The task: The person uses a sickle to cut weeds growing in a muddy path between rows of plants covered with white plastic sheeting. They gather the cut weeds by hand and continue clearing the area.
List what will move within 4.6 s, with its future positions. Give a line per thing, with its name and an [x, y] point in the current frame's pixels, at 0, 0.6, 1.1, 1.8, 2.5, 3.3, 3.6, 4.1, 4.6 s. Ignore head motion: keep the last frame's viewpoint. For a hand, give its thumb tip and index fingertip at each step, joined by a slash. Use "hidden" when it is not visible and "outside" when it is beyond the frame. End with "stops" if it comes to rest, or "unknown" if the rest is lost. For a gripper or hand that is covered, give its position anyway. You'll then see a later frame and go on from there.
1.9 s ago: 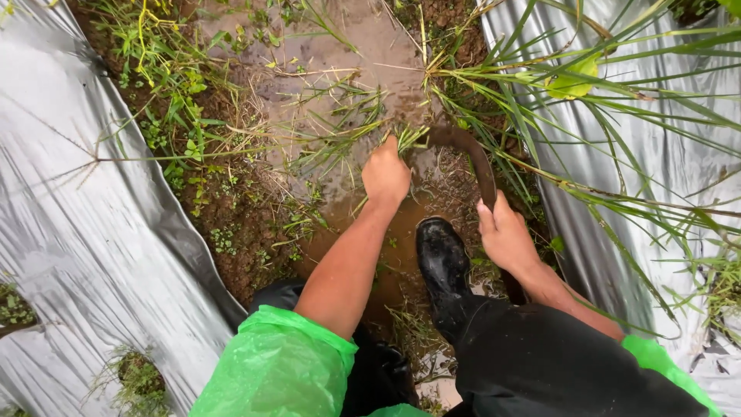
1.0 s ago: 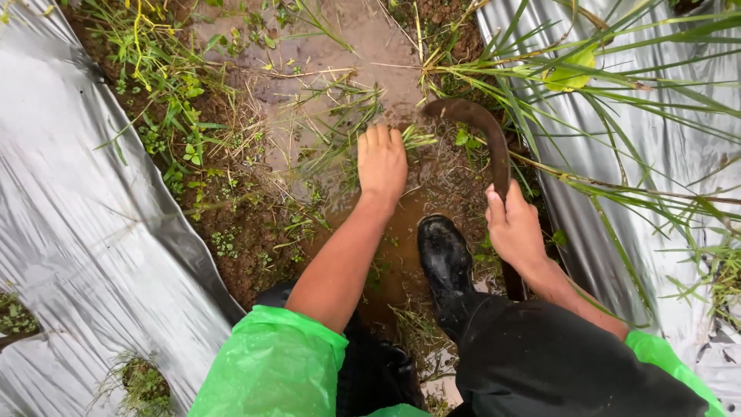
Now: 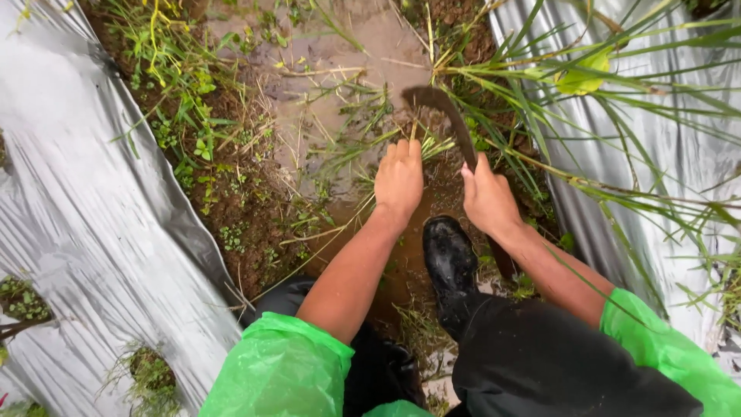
curved rusty sickle: [462, 136] [454, 129] [438, 135] [435, 143] [467, 152] [474, 140] [512, 178] [503, 181] [519, 195]
bunch of short grass weeds: [405, 153] [400, 153] [397, 155] [391, 151] [388, 145] [388, 151] [389, 157] [399, 177] [418, 189]
left hand: [411, 159]/[413, 155] [406, 160]/[409, 152] [398, 174]/[397, 155] [399, 159]/[395, 138] [398, 158]/[389, 145] [400, 160]/[390, 144] [400, 168]/[391, 151] [416, 193]/[399, 171] [434, 199]/[423, 173]
right hand: [464, 173]/[466, 166] [453, 163]/[453, 155] [448, 174]/[453, 162] [447, 179]/[451, 167] [470, 195]/[471, 197] [472, 177]/[471, 176] [506, 225]/[509, 224] [502, 220]/[497, 225] [509, 236]/[507, 235]

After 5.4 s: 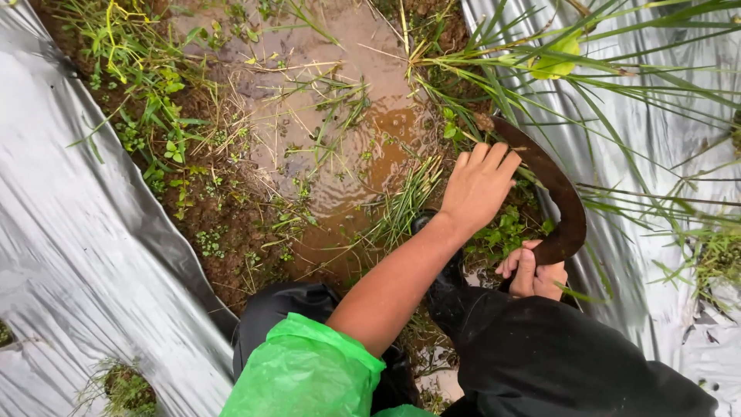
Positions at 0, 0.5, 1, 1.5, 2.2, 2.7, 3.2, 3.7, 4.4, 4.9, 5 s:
curved rusty sickle: [567, 203] [585, 205] [536, 197] [484, 214] [409, 211] [403, 216] [456, 193] [588, 201] [495, 191] [432, 198] [433, 202]
bunch of long green grass stalks: [585, 191] [474, 110] [308, 153] [266, 147] [326, 223] [332, 217] [335, 167] [484, 162] [395, 208] [364, 214] [367, 214]
left hand: [509, 181]/[513, 158] [479, 116]/[472, 121] [343, 137]/[348, 137] [366, 178]/[347, 124] [365, 211]/[361, 219] [368, 195]/[364, 212] [366, 157]/[363, 161] [491, 153]/[505, 149] [406, 200]/[399, 181] [386, 184]/[396, 204] [384, 185]/[397, 204]
right hand: [527, 247]/[522, 247] [540, 252]/[532, 250] [513, 239]/[509, 234] [486, 240]/[487, 231] [456, 250]/[455, 240] [451, 241]/[459, 240] [474, 235]/[478, 241] [548, 246]/[532, 265] [500, 235]/[496, 246] [464, 245]/[467, 243] [462, 239]/[463, 244]

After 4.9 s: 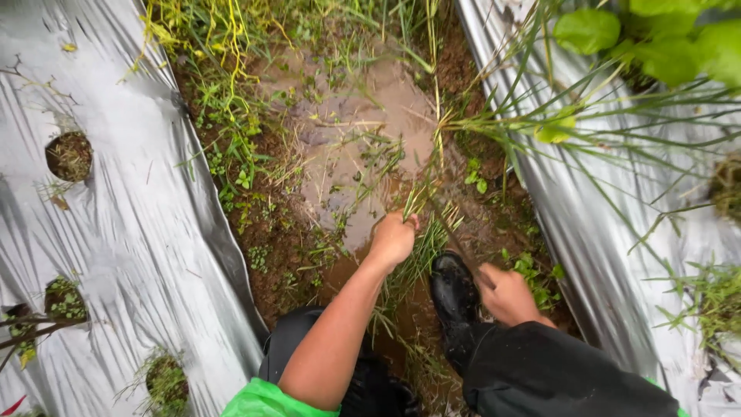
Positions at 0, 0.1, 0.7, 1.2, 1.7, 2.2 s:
curved rusty sickle: [452, 237] [452, 242] [508, 244] [537, 240] stops
bunch of long green grass stalks: [405, 217] [409, 213] [394, 178] [447, 171] [451, 167] [445, 166]
left hand: [413, 218]/[420, 236] [411, 219]/[422, 236] [401, 179]/[388, 181] [472, 168]/[446, 173] [485, 171]/[463, 179] [454, 190]/[452, 182]
right hand: [479, 282]/[482, 281] [477, 276]/[478, 281] [493, 245]/[515, 271] [518, 247]/[528, 278] [522, 238]/[534, 272] [520, 235]/[533, 264]

